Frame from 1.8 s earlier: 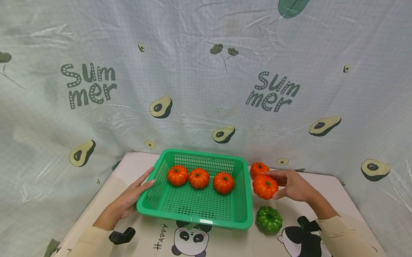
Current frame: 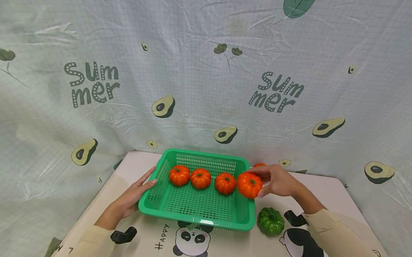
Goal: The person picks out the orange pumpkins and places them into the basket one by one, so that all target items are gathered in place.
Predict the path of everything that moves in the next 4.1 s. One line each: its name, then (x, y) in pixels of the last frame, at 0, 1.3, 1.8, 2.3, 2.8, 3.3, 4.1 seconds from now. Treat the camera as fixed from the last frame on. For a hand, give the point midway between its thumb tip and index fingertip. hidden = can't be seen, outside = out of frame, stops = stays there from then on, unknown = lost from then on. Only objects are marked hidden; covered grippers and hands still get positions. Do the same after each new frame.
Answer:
orange pumpkin: (249, 185) (234, 185) (227, 185) (222, 186) (216, 187) (211, 188) (204, 191)
right hand: (249, 184) (232, 184) (226, 184) (221, 185) (216, 186) (210, 187) (203, 190)

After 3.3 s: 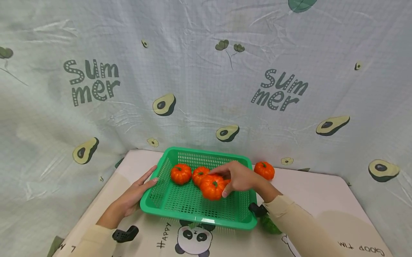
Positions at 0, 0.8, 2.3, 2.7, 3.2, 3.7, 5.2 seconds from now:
orange pumpkin: (212, 187) (206, 190) (194, 193) (192, 194) (188, 195) (185, 196) (187, 201)
right hand: (212, 186) (205, 189) (193, 192) (190, 192) (187, 193) (185, 194) (188, 192)

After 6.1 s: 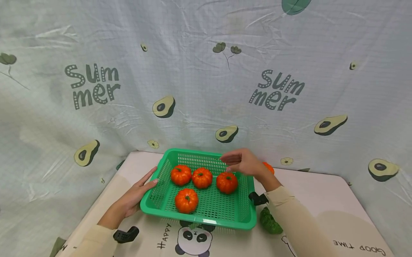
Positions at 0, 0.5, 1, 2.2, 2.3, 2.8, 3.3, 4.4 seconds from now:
right hand: (221, 164) (238, 159) (253, 158) (264, 168) (263, 170) (264, 172) (263, 171) (263, 167)

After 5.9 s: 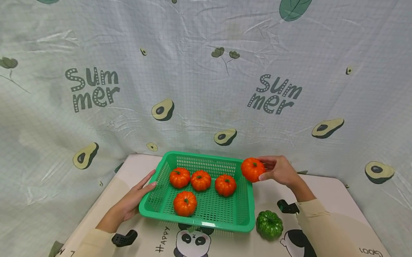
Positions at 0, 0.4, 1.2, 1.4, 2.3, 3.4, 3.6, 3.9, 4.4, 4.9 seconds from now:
orange pumpkin: (253, 170) (249, 171) (244, 174) (242, 176) (236, 181) (228, 187) (227, 189) (226, 190) (223, 193) (221, 198)
right hand: (253, 168) (249, 170) (244, 173) (242, 174) (236, 179) (228, 186) (227, 187) (225, 189) (222, 192) (219, 195)

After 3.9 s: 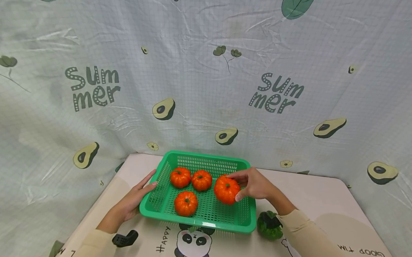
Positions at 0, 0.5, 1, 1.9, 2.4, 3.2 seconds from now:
orange pumpkin: (227, 190) (224, 193) (222, 198) (220, 201) (219, 202) (219, 205)
right hand: (226, 188) (224, 191) (220, 195) (219, 199) (218, 201) (218, 203)

